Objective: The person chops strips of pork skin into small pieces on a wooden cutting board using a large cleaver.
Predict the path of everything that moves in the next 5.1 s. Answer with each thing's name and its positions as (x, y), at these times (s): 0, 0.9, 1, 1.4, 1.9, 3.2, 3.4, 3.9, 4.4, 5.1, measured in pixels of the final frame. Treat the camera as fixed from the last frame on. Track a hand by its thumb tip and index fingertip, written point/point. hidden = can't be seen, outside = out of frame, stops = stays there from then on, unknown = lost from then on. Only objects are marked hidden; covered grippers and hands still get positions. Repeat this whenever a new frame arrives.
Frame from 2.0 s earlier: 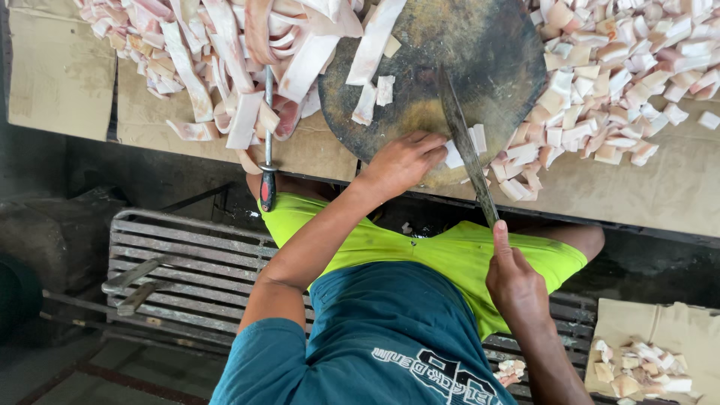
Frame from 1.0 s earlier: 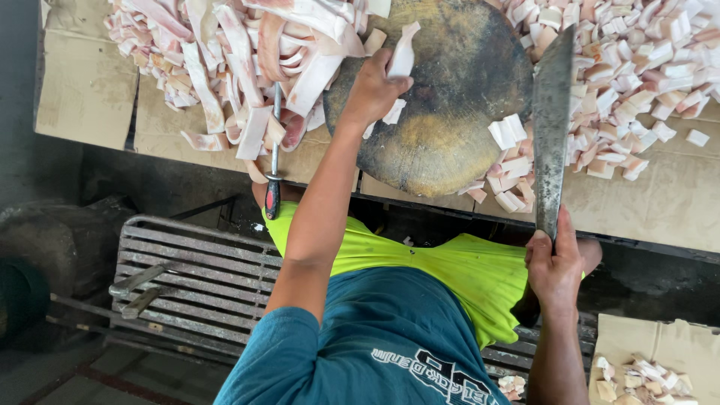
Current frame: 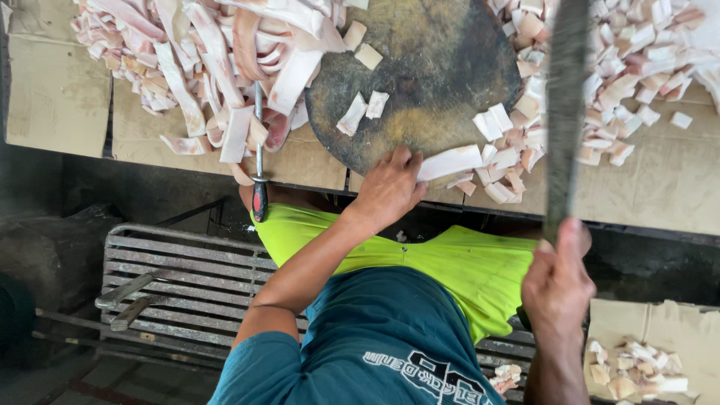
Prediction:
large steel cleaver: (564, 129) (506, 141) (565, 132) (513, 140) (527, 141) (586, 127) (573, 135) (623, 130) (571, 128) (488, 152)
wide flat pork skin strip: (294, 79) (294, 79) (294, 79) (294, 79) (294, 79) (324, 88) (413, 139) (462, 148) (455, 153) (429, 166)
left hand: (423, 182)/(418, 156) (426, 183)/(427, 163) (426, 183)/(427, 162) (429, 178)/(431, 159) (431, 176)/(428, 162) (325, 102)/(319, 91) (419, 151)/(423, 125) (448, 174)/(458, 138) (444, 179)/(446, 146) (393, 203)/(399, 180)
right hand: (551, 245)/(572, 219) (525, 251)/(535, 222) (533, 267)/(547, 245) (527, 255)/(541, 233) (530, 264)/(552, 244) (558, 224)/(580, 193) (539, 240)/(566, 204) (558, 248)/(590, 225) (538, 259)/(563, 241) (510, 261)/(514, 227)

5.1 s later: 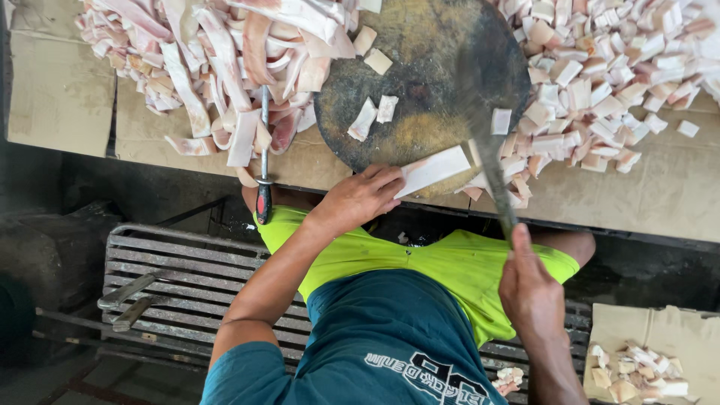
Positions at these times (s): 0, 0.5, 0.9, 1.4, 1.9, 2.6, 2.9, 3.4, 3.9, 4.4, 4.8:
large steel cleaver: (488, 158) (511, 141) (484, 146) (502, 141) (507, 136) (426, 169) (422, 194) (539, 122) (556, 130) (570, 125) (501, 140)
wide flat pork skin strip: (431, 171) (430, 168) (426, 168) (427, 171) (427, 168) (426, 174) (417, 177) hidden hidden hidden hidden
long curled pork skin strip: hidden hidden hidden hidden hidden hidden hidden (298, 26) (364, 63) (435, 102) (433, 136)
left hand: (395, 208)/(400, 185) (406, 200)/(409, 184) (408, 197)/(410, 182) (416, 198)/(417, 183) (418, 196)/(418, 179) (419, 202)/(416, 183) (346, 137)/(343, 117) unknown
right hand: (511, 265)/(515, 232) (518, 264)/(529, 235) (503, 262)/(510, 231) (511, 267)/(523, 239) (512, 272)/(528, 250) (476, 273)/(474, 251) (489, 279)/(489, 248) (551, 230)/(566, 208) (543, 232)/(561, 203) (537, 239)/(562, 207) (507, 242)/(525, 213)

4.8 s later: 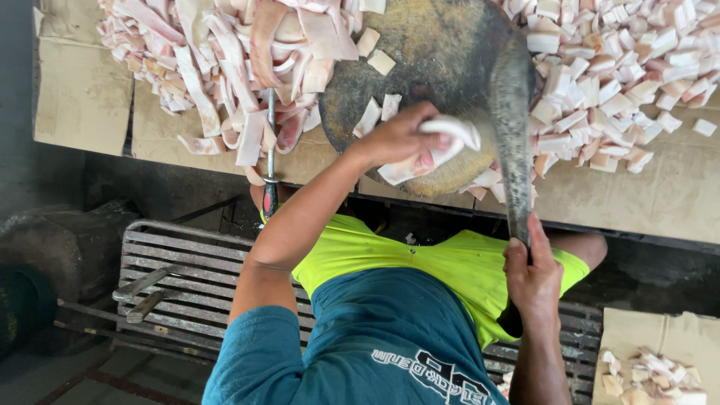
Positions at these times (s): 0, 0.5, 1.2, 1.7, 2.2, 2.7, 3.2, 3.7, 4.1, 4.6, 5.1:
large steel cleaver: (513, 141) (544, 141) (468, 142) (504, 143) (471, 159) (582, 140) (563, 139) (561, 134) (516, 143) (540, 133) (547, 134)
long curled pork skin strip: (444, 135) (477, 143) (441, 133) (434, 145) (369, 143) (347, 113) stops
cut length of pork skin strip: hidden hidden hidden hidden (486, 90) (503, 90) (473, 145) (458, 152) stops
left hand: (444, 141)/(436, 130) (484, 126)/(481, 116) (434, 173)/(446, 188) (428, 175)/(441, 193) (373, 133)/(391, 149) (489, 120)/(479, 70) (438, 167)/(458, 155) (424, 173)/(435, 144) (430, 172)/(438, 146) (440, 170)/(445, 145) (449, 171)/(449, 151)
right hand: (516, 243)/(535, 215) (529, 245)/(552, 215) (503, 240)/(513, 212) (524, 254)/(530, 233) (519, 253)/(517, 223) (548, 258)/(576, 228) (545, 254)/(571, 230) (554, 252)/(572, 224) (533, 250)/(545, 220) (544, 254)/(557, 226) (543, 255)/(559, 228)

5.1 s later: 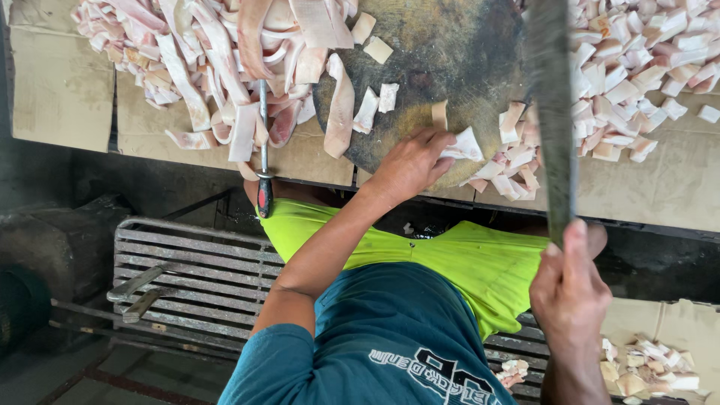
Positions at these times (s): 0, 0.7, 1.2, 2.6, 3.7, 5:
large steel cleaver: (555, 124) (584, 121) (572, 124) (539, 120) (569, 124) (534, 136)
long curled pork skin strip: (340, 107) (340, 107) (340, 107) (471, 144) (451, 153) (454, 157)
left hand: (450, 163)/(450, 142) (465, 165)/(458, 145) (456, 162)/(454, 148) (431, 168)/(452, 145) (405, 183)/(429, 162) (442, 180)/(461, 152)
right hand: (551, 249)/(568, 222) (531, 253)/(556, 224) (525, 258)/(540, 229) (535, 236)/(563, 208) (560, 256)/(571, 236) (532, 266)/(560, 247)

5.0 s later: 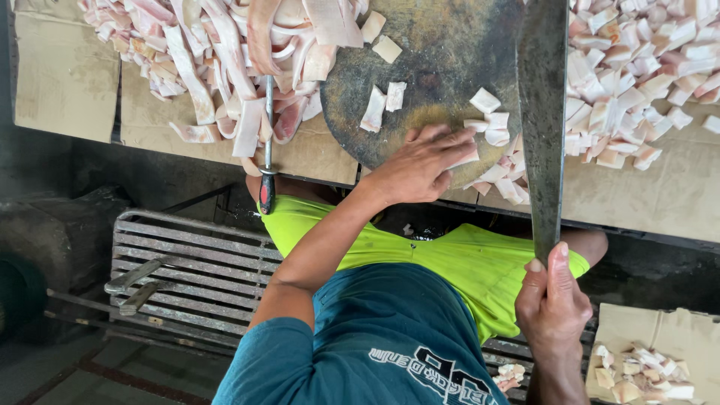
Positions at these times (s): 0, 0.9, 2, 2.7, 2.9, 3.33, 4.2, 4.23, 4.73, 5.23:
large steel cleaver: (543, 135) (474, 153) (483, 163) (660, 102) (695, 117) (706, 126) (521, 122) (516, 127) (503, 131) (623, 87)
small pork skin chunk: hidden hidden hidden hidden hidden (640, 20) (503, 122) (499, 123) (515, 111) hidden
left hand: (448, 178)/(468, 149) (416, 165)/(431, 151) (380, 127)/(356, 87) (528, 62)/(548, 0) (574, 31)/(610, 2) (613, 26)/(628, 14) (480, 131)/(470, 112) (479, 133)/(470, 113) (290, 26)/outside (379, 3)/outside
right hand: (537, 266)/(567, 247) (522, 256)/(523, 239) (535, 245)/(535, 217) (607, 224)/(632, 200) (611, 235)/(645, 214) (614, 243)/(656, 225) (542, 238)/(556, 209) (539, 238)/(550, 208) (549, 228)/(558, 199) (600, 214)/(631, 187)

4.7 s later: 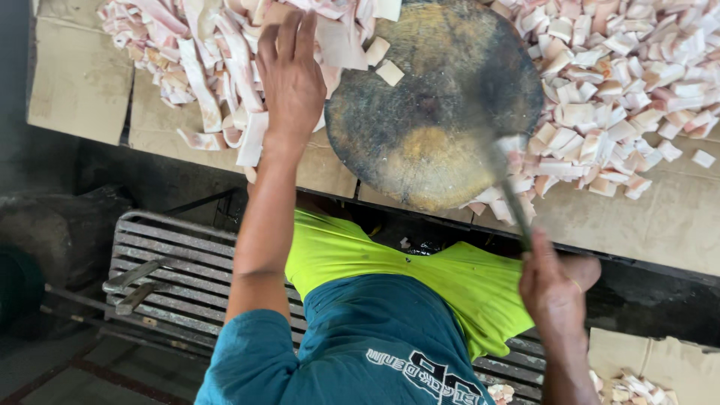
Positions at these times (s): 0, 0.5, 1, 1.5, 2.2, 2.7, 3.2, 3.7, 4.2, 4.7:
large steel cleaver: (497, 163) (611, 130) (571, 152) (641, 154) (453, 176) (536, 168) (592, 160) (593, 163) (578, 159) (580, 160)
long pale pink pork skin strip: hidden hidden (342, 26) (477, 96) (455, 167) (488, 169) (465, 172) stops
left hand: (305, 58)/(313, 19) (387, 41)/outside (335, 57)/(343, 40) (470, 85)/(481, 76) (419, 172)/(421, 168) (463, 186)/(475, 142) (428, 192)/(437, 156) (421, 187)/(444, 172) (433, 189)/(447, 171) (437, 192)/(451, 174)
right hand: (538, 257)/(547, 230) (588, 247)/(617, 224) (545, 260)/(570, 234) (572, 273)/(607, 252) (478, 270)/(484, 241) (516, 281)/(539, 256) (552, 282)/(583, 268) (563, 289)/(593, 268) (561, 283)/(587, 264) (558, 286)/(583, 264)

